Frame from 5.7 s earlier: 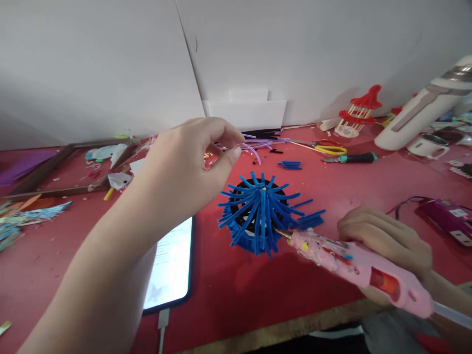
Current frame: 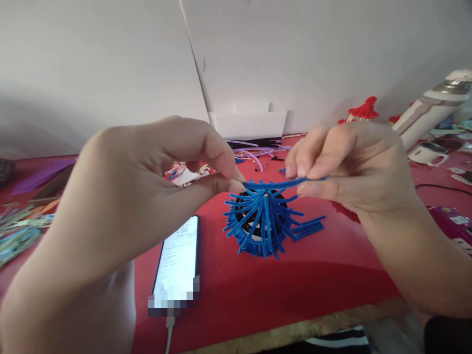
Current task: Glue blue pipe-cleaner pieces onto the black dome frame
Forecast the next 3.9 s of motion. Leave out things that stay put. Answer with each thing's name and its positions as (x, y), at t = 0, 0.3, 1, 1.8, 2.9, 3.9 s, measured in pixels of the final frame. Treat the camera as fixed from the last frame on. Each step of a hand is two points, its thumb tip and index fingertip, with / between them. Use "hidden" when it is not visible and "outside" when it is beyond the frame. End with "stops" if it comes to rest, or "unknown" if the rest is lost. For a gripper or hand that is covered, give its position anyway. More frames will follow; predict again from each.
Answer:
blue pipe-cleaner piece: (274, 185) (271, 197) (293, 156) (279, 214) (276, 213) (276, 218)
left hand: (213, 168)/(225, 180) (210, 172)/(224, 185) (228, 161)/(230, 134) (251, 194)/(260, 183) (255, 199)/(264, 186) (256, 200)/(264, 182)
right hand: (295, 198)/(319, 190) (302, 212)/(317, 201) (323, 166)/(346, 159) (297, 241)/(298, 253) (292, 239)/(288, 246) (277, 202)/(278, 204)

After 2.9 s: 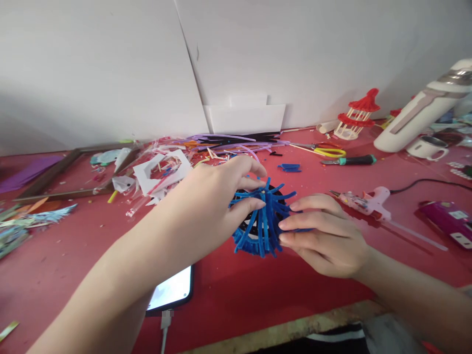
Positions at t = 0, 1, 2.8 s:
right hand: (290, 238)/(286, 246) (275, 199)/(276, 202) (312, 196)/(314, 190)

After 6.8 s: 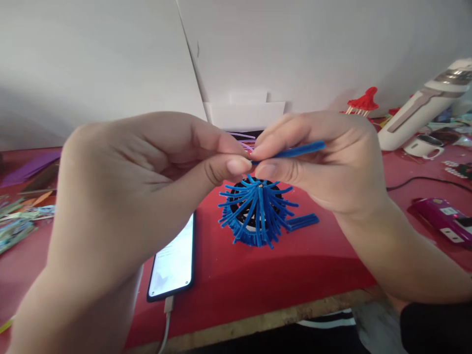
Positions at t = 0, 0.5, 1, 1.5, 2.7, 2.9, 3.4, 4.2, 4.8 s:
blue pipe-cleaner piece: (288, 153) (274, 165) (308, 171) (305, 195) (292, 187) (299, 168) (247, 164) (283, 169) hidden
left hand: (243, 151)/(236, 157) (238, 163)/(231, 173) (168, 164)/(163, 173) (177, 183)/(178, 187) (169, 179)/(169, 176) (176, 174)/(178, 172) (192, 154)/(197, 151) (181, 156)/(184, 157) (191, 158)/(193, 159)
right hand: (244, 169)/(248, 159) (271, 171)/(267, 168) (303, 172)/(298, 173) (313, 195)/(298, 186) (296, 184)/(302, 187) (291, 167)/(289, 165) (236, 156)/(228, 158) (256, 138)/(263, 149) (268, 155)/(270, 163)

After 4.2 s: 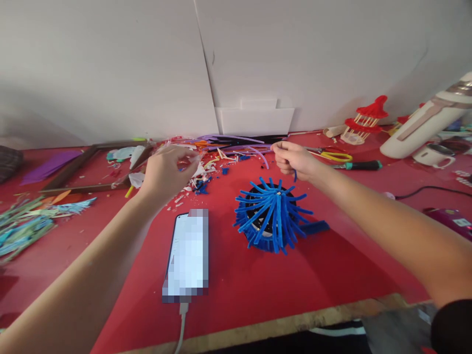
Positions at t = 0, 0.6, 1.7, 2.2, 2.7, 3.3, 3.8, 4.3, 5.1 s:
blue pipe-cleaner piece: (294, 174) hidden hidden hidden hidden hidden hidden hidden (282, 189)
small white paper scrap: hidden hidden (265, 111) (245, 314) (219, 298) (192, 309) hidden hidden hidden
left hand: (197, 159)/(198, 160) (205, 161)/(207, 162) (182, 163)/(176, 154) (173, 196)/(165, 205) (181, 327)/(179, 335) (177, 327)/(168, 343) (178, 323)/(172, 343) (183, 253)/(189, 241) (258, 193)/(262, 184)
right hand: (269, 143)/(275, 153) (280, 160)/(280, 168) (268, 111)/(269, 120) (247, 321)/(260, 319) (217, 304)/(232, 299) (198, 312)/(207, 315) (193, 316)/(206, 307) (314, 265)/(299, 267) (281, 194)/(278, 190)

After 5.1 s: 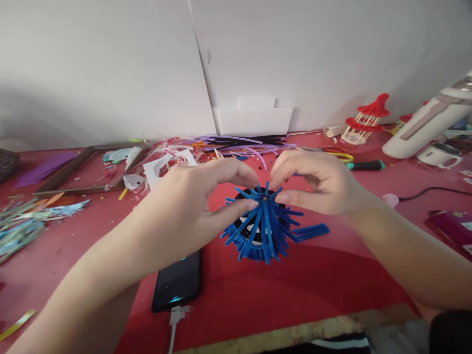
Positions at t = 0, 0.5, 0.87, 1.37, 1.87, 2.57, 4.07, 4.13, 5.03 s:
pink hot glue gun: (388, 201) (388, 201) (388, 201) (388, 201) (388, 201) hidden hidden (336, 256) (344, 271)
black dome frame with blue pipe-cleaner spokes: (260, 222) (264, 224) (265, 224) (264, 223) (264, 223) (256, 220) (249, 229) stops
blue pipe-cleaner piece: (276, 193) (277, 196) (279, 217) hidden hidden hidden hidden hidden hidden
left hand: (249, 197)/(255, 187) (267, 206)/(262, 193) (275, 217)/(269, 188) (272, 212)/(268, 192) (270, 212)/(270, 193) (250, 206)/(264, 187) (250, 216)/(260, 193) (250, 217)/(260, 194) (252, 219)/(259, 200)
right hand: (275, 198)/(271, 193) (275, 203)/(272, 193) (290, 254)/(289, 235) (289, 243)/(286, 240) (293, 245)/(288, 239) unknown

